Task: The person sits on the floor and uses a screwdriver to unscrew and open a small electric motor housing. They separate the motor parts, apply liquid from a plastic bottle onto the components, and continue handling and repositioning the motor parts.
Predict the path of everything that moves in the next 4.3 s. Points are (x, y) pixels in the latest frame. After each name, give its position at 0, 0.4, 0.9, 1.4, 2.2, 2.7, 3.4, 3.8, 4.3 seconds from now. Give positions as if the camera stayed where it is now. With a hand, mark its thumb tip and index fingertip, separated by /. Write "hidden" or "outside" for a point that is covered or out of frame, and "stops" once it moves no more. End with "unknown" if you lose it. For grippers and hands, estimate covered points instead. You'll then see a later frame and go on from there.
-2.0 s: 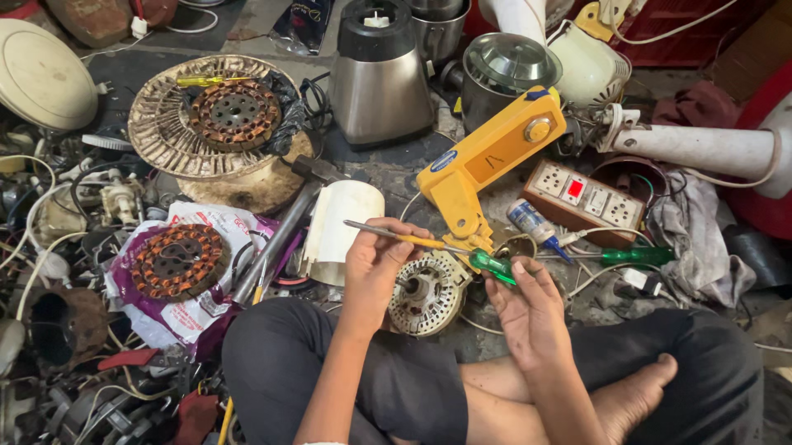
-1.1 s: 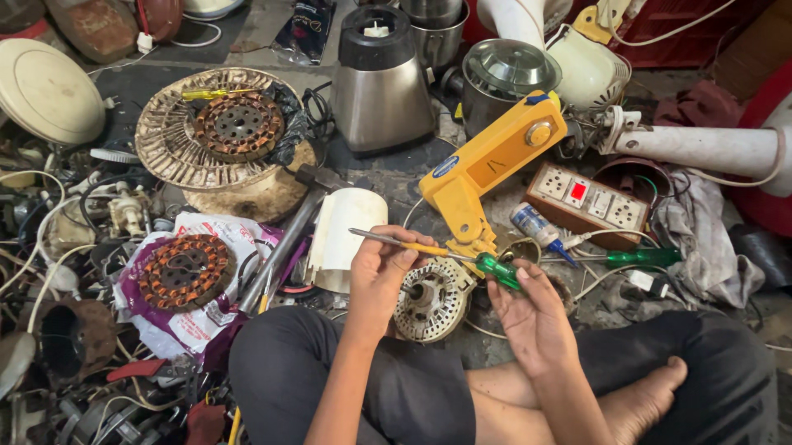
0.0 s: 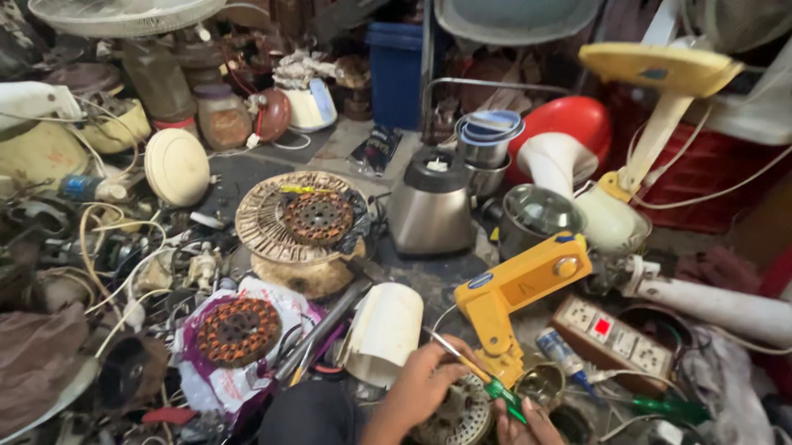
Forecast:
green-handled screwdriver with yellow-sleeved shaft: (488, 379) (582, 399) (581, 404) (599, 402) (573, 414) (572, 414) outside outside outside
round cream perforated fan motor housing: (455, 414) (467, 401) (472, 412) (478, 436) (474, 432) (472, 433) (473, 434) (475, 435) (485, 438)
left hand: (464, 369)/(467, 358) (455, 360)/(454, 343) (473, 347)/(484, 366) (483, 390)/(467, 398) (485, 404)/(465, 394) (489, 411)/(460, 388) (484, 399)/(466, 398) (484, 399)/(466, 396) (504, 427)/(510, 397)
right hand: (514, 377)/(490, 362) (608, 379)/(601, 352) (622, 402)/(644, 370) (648, 409)/(683, 387) (614, 417)/(648, 396) (610, 416)/(644, 395) outside outside outside

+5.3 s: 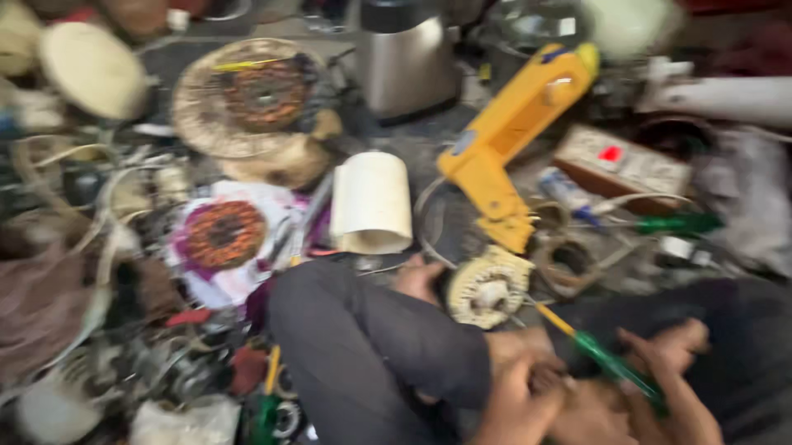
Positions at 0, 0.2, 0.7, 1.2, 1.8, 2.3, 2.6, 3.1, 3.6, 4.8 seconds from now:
green-handled screwdriver with yellow-sleeved shaft: (588, 345) (578, 339) (575, 336) (577, 331) (580, 339) (578, 341) (583, 336) (581, 335) (573, 347) (546, 356)
left hand: (571, 381)/(568, 363) (533, 347)/(535, 339) (537, 310)/(535, 311) (537, 303)/(534, 309) (552, 308)/(543, 312) (556, 307)/(549, 309) (547, 314)/(546, 297) (541, 308)/(537, 284) (497, 262)/(505, 258) (524, 343)/(497, 313)
right hand: (626, 376)/(629, 333) (617, 382)/(611, 355) (606, 385)/(598, 371) (611, 386)/(587, 351) (618, 362)/(609, 347) (592, 376)/(594, 347) (637, 364)/(639, 347) (633, 358)/(647, 336) (587, 372)/(646, 319) (570, 382)/(573, 354)

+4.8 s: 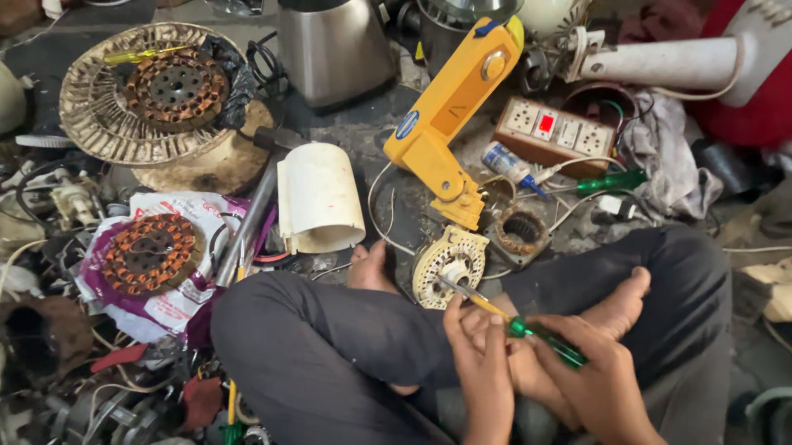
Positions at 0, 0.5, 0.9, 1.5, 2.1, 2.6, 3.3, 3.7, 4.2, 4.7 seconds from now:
left hand: (494, 317)/(464, 293) (477, 306)/(461, 285) (478, 309)/(475, 300) (483, 304)/(479, 303) (489, 318)/(503, 317) (493, 329)/(503, 307) (505, 311)/(515, 307) (505, 311)/(505, 303) (506, 310)/(506, 291) (513, 317)/(523, 326)
right hand: (541, 347)/(540, 320) (534, 357)/(532, 333) (517, 370)/(516, 348) (538, 352)/(536, 324) (549, 365)/(543, 334) (547, 371)/(552, 337) (546, 365)/(524, 332) (553, 360)/(555, 320) (540, 364)/(518, 337) (545, 369)/(531, 326)

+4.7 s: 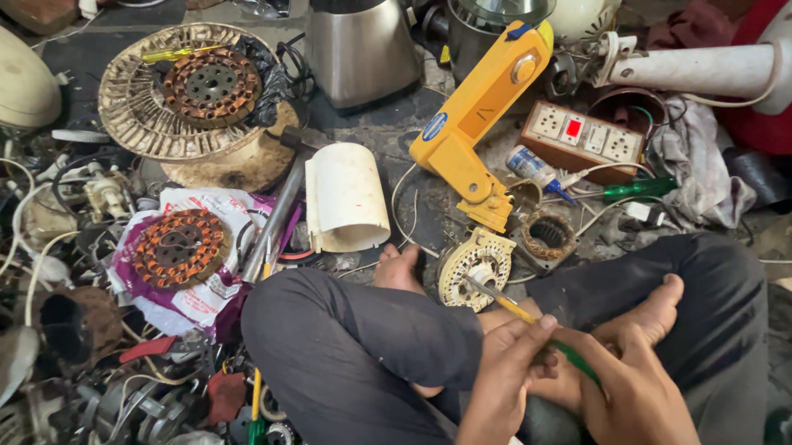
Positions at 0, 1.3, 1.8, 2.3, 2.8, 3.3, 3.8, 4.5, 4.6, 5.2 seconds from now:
green-handled screwdriver with yellow-sleeved shaft: (547, 334) (547, 352) (541, 347) (544, 351) (537, 355) (538, 355) (541, 353) (544, 358) (543, 360) (543, 350)
left hand: (546, 321)/(556, 330) (533, 335)/(535, 329) (536, 339)/(539, 333) (536, 342)/(538, 327) (530, 342)/(535, 333) (530, 341)/(537, 332) (527, 331)/(537, 351) (535, 339)/(556, 364) (533, 344)/(556, 361) (554, 343)/(570, 355)
right hand: (579, 375)/(565, 331) (575, 387)/(572, 345) (571, 382)/(562, 343) (572, 383)/(562, 344) (565, 391)/(552, 344) (561, 392)/(548, 345) (573, 398)/(569, 371) (588, 395)/(584, 373) (584, 404)/(573, 361) (570, 406)/(571, 360)

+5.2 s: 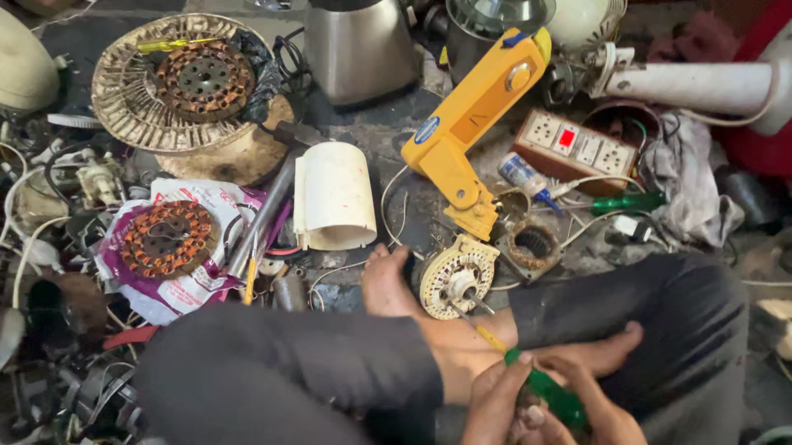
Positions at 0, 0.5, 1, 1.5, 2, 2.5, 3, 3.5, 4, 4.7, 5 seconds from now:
green-handled screwdriver with yellow-sleeved shaft: (516, 360) (511, 366) (514, 366) (517, 362) (521, 359) (509, 371) (527, 361) (545, 356) (539, 353) stops
left hand: (526, 354)/(542, 366) (514, 348)/(525, 339) (515, 343)/(509, 359) (499, 353)/(509, 340) (498, 360)/(495, 331) (498, 362)/(487, 330) (500, 349)/(503, 335) (512, 353)/(511, 325) (510, 349)/(516, 329) (500, 346)/(512, 332) (499, 343)/(513, 331)
right hand: (538, 416)/(543, 371) (530, 398)/(528, 365) (542, 397)/(536, 369) (553, 397)/(543, 375) (556, 406)/(553, 373) (550, 410)/(561, 364) (561, 412)/(556, 371) (568, 401)/(569, 367) (562, 401)/(560, 364) (564, 406)/(554, 370) (561, 404)/(555, 368)

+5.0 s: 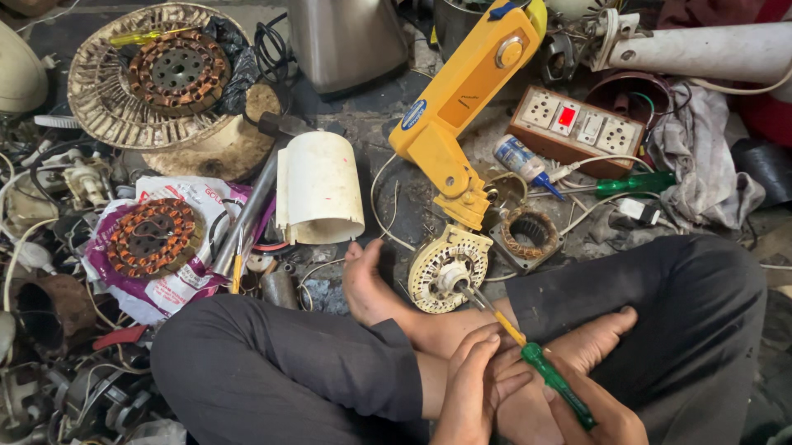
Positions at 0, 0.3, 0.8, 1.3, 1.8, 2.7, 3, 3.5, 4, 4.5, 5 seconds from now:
green-handled screwdriver with yellow-sleeved shaft: (530, 351) (526, 352) (532, 341) (539, 336) (528, 354) (538, 344) stops
left hand: (490, 339)/(505, 325) (488, 342)/(504, 327) (528, 319)/(524, 335) (522, 319)/(527, 321) (508, 330)/(518, 308) (501, 326)/(506, 300) (496, 315)/(506, 303) (492, 310)/(507, 304) (490, 303)/(506, 305) (485, 299)/(503, 302) (515, 319)/(511, 305)
right hand: (558, 401)/(551, 362) (554, 403)/(540, 360) (570, 396)/(538, 365) (584, 388)/(587, 353) (553, 387)/(560, 364) (569, 373)/(566, 357) (571, 372)/(569, 355) (575, 367)/(567, 352) (580, 364)/(567, 351) (581, 363)/(569, 350) (556, 382)/(557, 344)

